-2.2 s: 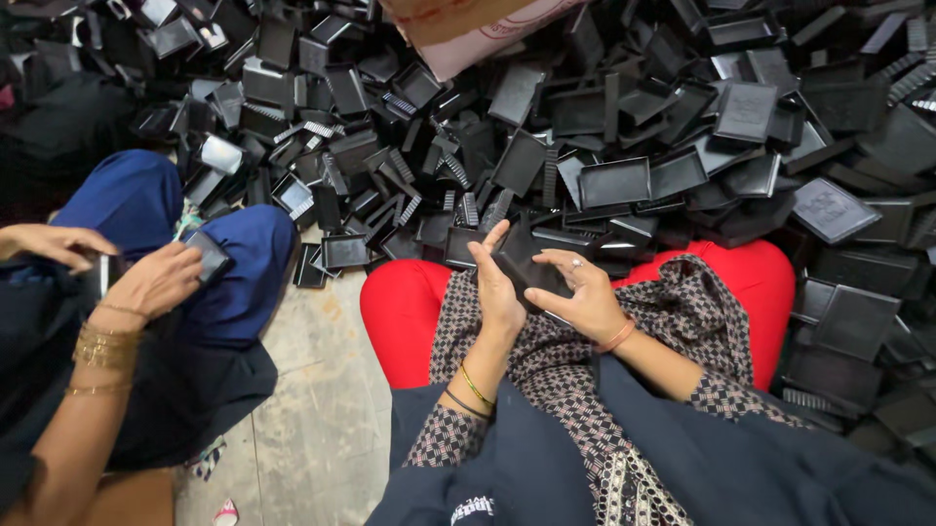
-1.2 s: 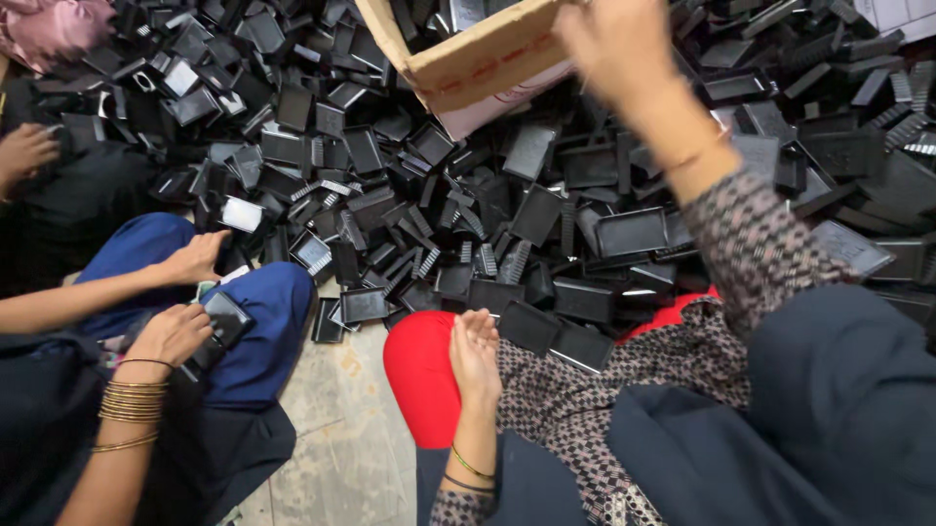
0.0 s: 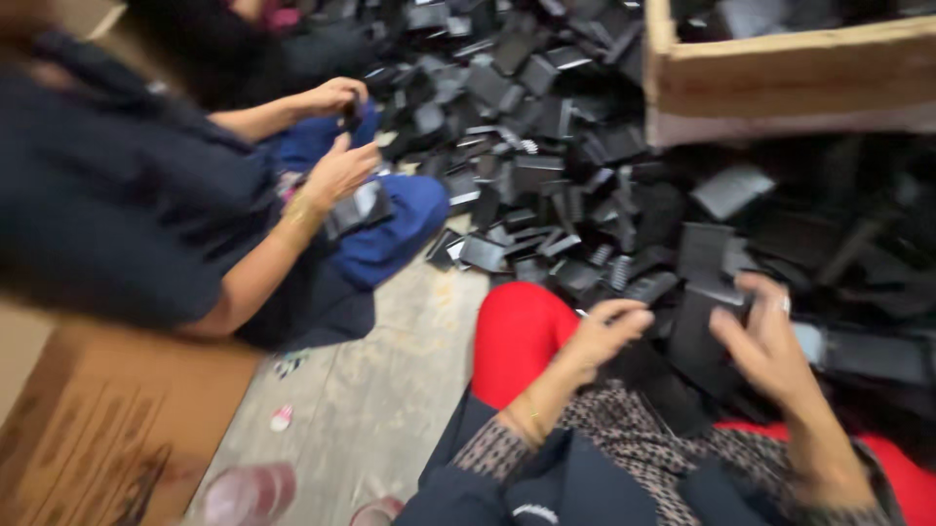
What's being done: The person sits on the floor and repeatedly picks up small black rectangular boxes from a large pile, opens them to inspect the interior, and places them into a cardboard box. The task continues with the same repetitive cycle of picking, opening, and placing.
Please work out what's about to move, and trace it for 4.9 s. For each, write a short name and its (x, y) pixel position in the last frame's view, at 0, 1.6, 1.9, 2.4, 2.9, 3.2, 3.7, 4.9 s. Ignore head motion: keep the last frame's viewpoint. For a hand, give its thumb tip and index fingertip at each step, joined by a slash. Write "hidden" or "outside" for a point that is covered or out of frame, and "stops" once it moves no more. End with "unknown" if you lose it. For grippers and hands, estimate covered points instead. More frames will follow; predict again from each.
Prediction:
small black plastic box: hidden (641, 360) (641, 360) (624, 346) (512, 346) (568, 335) (705, 341) hidden
black plastic box lid: hidden hidden hidden hidden (605, 247) (652, 232) (734, 344) hidden
left hand: (645, 321)/(649, 317) (562, 285)/(588, 281) (556, 296)/(577, 298) (617, 300)/(629, 278) (496, 301)/(517, 296) (572, 288)/(584, 288) (677, 297)/(706, 298) (609, 300)/(608, 291)

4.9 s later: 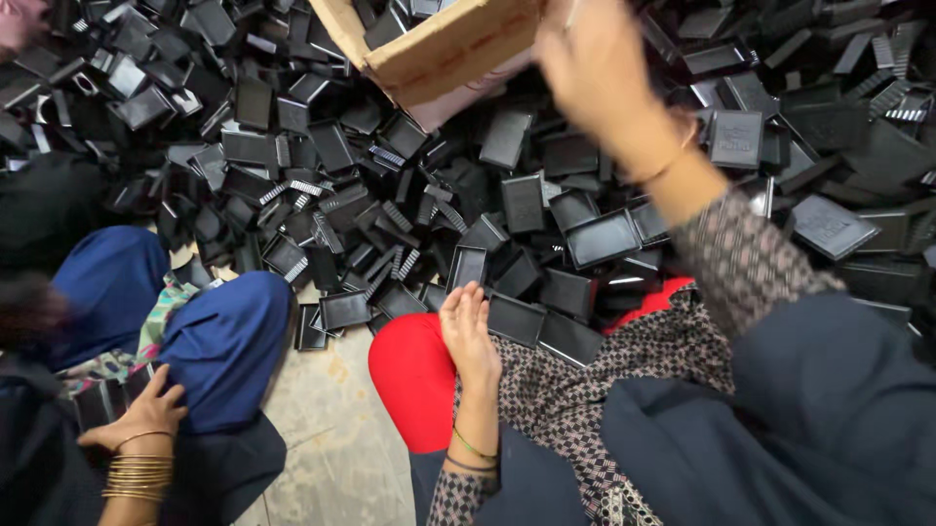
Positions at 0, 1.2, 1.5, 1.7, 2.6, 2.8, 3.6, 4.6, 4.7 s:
small black plastic box: hidden (555, 299) (572, 313) (556, 318) (529, 316) (535, 116) hidden hidden hidden
small black plastic box: hidden hidden hidden hidden hidden hidden (528, 300) (513, 287) (514, 301)
left hand: (463, 297)/(459, 288) (539, 271)/(531, 258) (536, 295)/(544, 284) (498, 288)/(525, 279) (524, 301)/(499, 263) (491, 287)/(473, 263) (470, 295)/(492, 278) (468, 272)/(507, 255) (463, 277)/(496, 258)
right hand: (537, 97)/(553, 99) (552, 320)/(544, 290) (577, 343)/(554, 303) (566, 343)/(552, 299) (545, 321)/(536, 289) (604, 165)/(602, 148) (529, 286)/(519, 263) (509, 296)/(506, 265) (510, 311)/(505, 277)

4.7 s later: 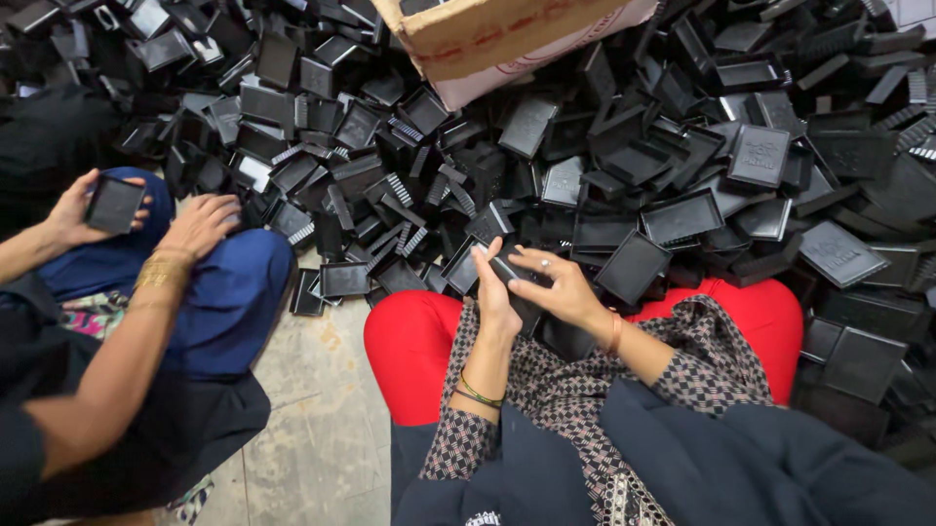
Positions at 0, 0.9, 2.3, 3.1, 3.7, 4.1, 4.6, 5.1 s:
small black plastic box: hidden hidden (548, 260) (542, 293) hidden hidden hidden hidden
small black plastic box: hidden hidden hidden hidden hidden hidden (499, 306) (551, 263)
left hand: (470, 254)/(504, 240) (412, 268)/(439, 250) (538, 261)/(543, 256) (535, 274)/(524, 241) (471, 270)/(474, 259) (492, 283)/(499, 281) (487, 286)/(473, 265) (540, 262)/(545, 257)
right hand: (514, 290)/(513, 257) (567, 37)/(575, 23) (568, 282)/(582, 253) (572, 303)/(571, 268) unknown

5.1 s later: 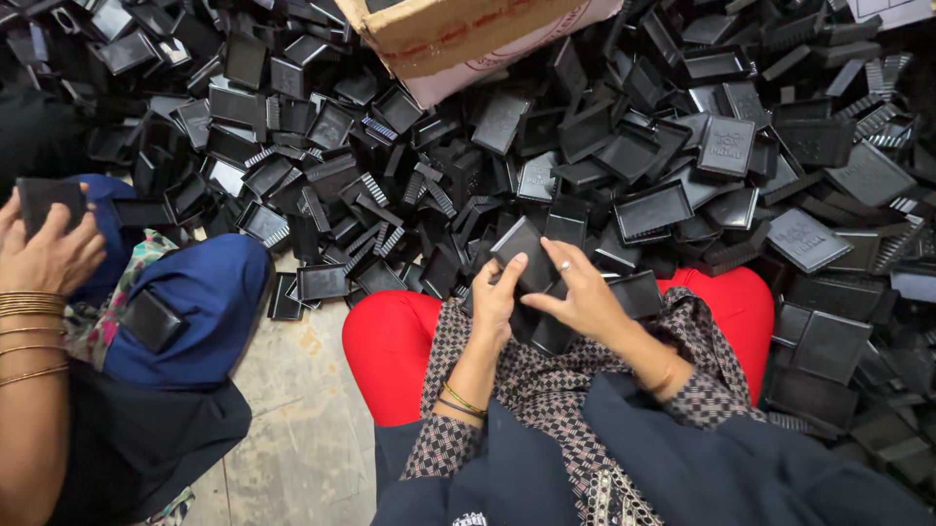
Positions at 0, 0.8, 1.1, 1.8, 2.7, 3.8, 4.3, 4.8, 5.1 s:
small black plastic box: (526, 257) (507, 281) (519, 289) hidden hidden hidden hidden hidden hidden
small black plastic box: hidden hidden hidden hidden (487, 261) (517, 271) hidden hidden hidden
left hand: (515, 256)/(521, 251) (502, 262)/(493, 231) (493, 262)/(490, 246) (395, 301)/(400, 291) (455, 298)/(456, 290) (462, 245)/(490, 255) (430, 241)/(449, 229) (455, 254)/(473, 255) (469, 264)/(485, 268)
right hand: (536, 284)/(548, 239) (536, 293)/(520, 277) (540, 300)/(530, 279) (491, 236)/(507, 217) (504, 265)/(499, 258) (534, 302)/(533, 276) unknown

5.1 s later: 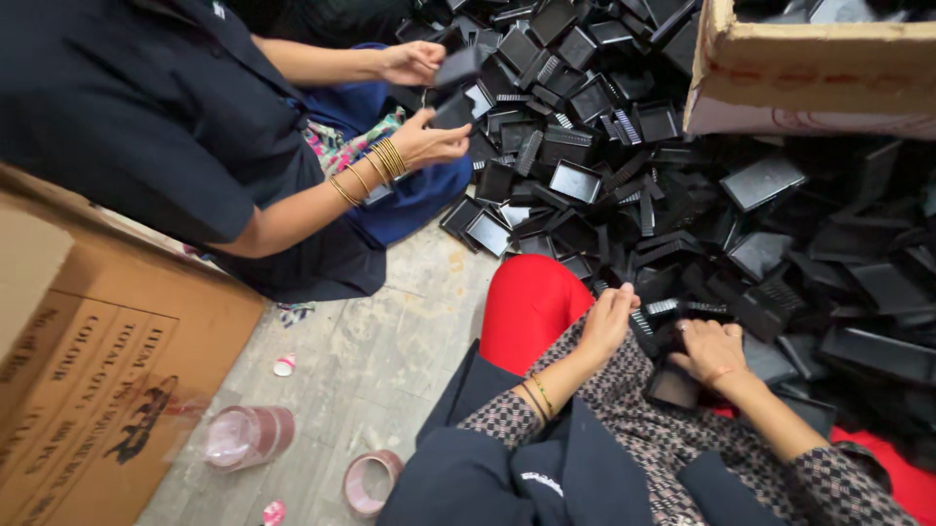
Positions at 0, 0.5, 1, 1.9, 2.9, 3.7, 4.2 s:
small black plastic box: hidden hidden (639, 356) (632, 359) (681, 340) (694, 310) hidden
left hand: (626, 288)/(634, 301) (581, 292)/(594, 300) (648, 312)/(627, 277) (645, 326)/(653, 316) (658, 291)/(687, 285) (692, 338)/(686, 323) (615, 274)/(614, 261)
right hand: (670, 359)/(676, 335) (670, 348)/(678, 331) (648, 365)/(659, 339) (779, 283)/(796, 264) (667, 366)/(700, 336) (715, 343)/(718, 321) unknown

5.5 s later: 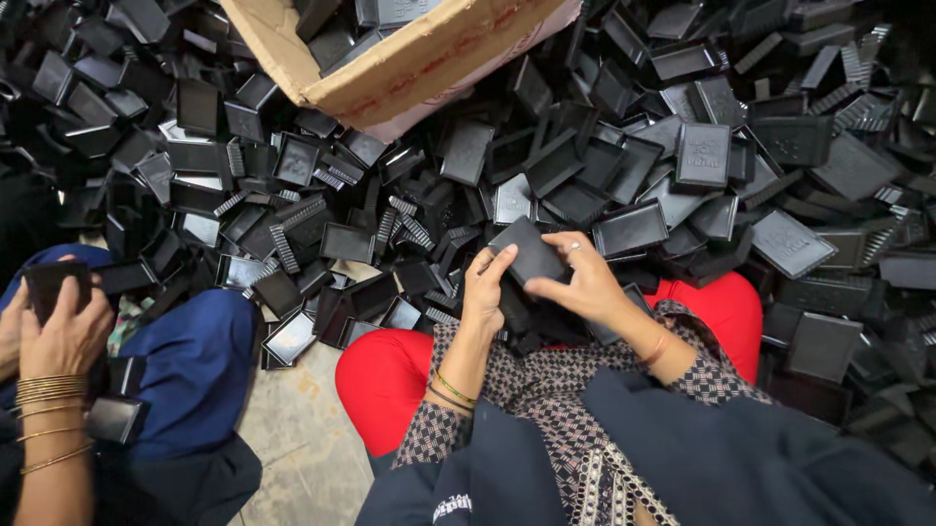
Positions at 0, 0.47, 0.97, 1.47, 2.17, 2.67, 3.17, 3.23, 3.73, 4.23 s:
small black plastic box: (528, 254) (514, 276) (503, 273) hidden hidden hidden hidden hidden hidden hidden
small black plastic box: hidden hidden hidden hidden (433, 281) (497, 289) (490, 286) (484, 273) (491, 290) (497, 277)
black plastic box lid: (467, 150) (467, 150) (467, 150) (467, 150) (465, 152) (487, 243) (489, 255) (486, 266) (489, 282) (494, 269)
left hand: (509, 251)/(515, 245) (450, 244)/(492, 227) (501, 255)/(488, 221) (431, 265)/(438, 251) (415, 255)/(403, 240) (438, 244)/(486, 232) (431, 251)/(472, 235) (431, 253)/(470, 235) (439, 253)/(464, 242) (501, 269)/(473, 249)
right hand: (532, 279)/(542, 238) (520, 300)/(522, 254) (525, 282)/(515, 265) outside (473, 189)/(472, 162) (503, 250)/(511, 221) (503, 286)/(503, 253) (501, 297)/(500, 262) (513, 311)/(513, 271) (511, 291)/(513, 258)

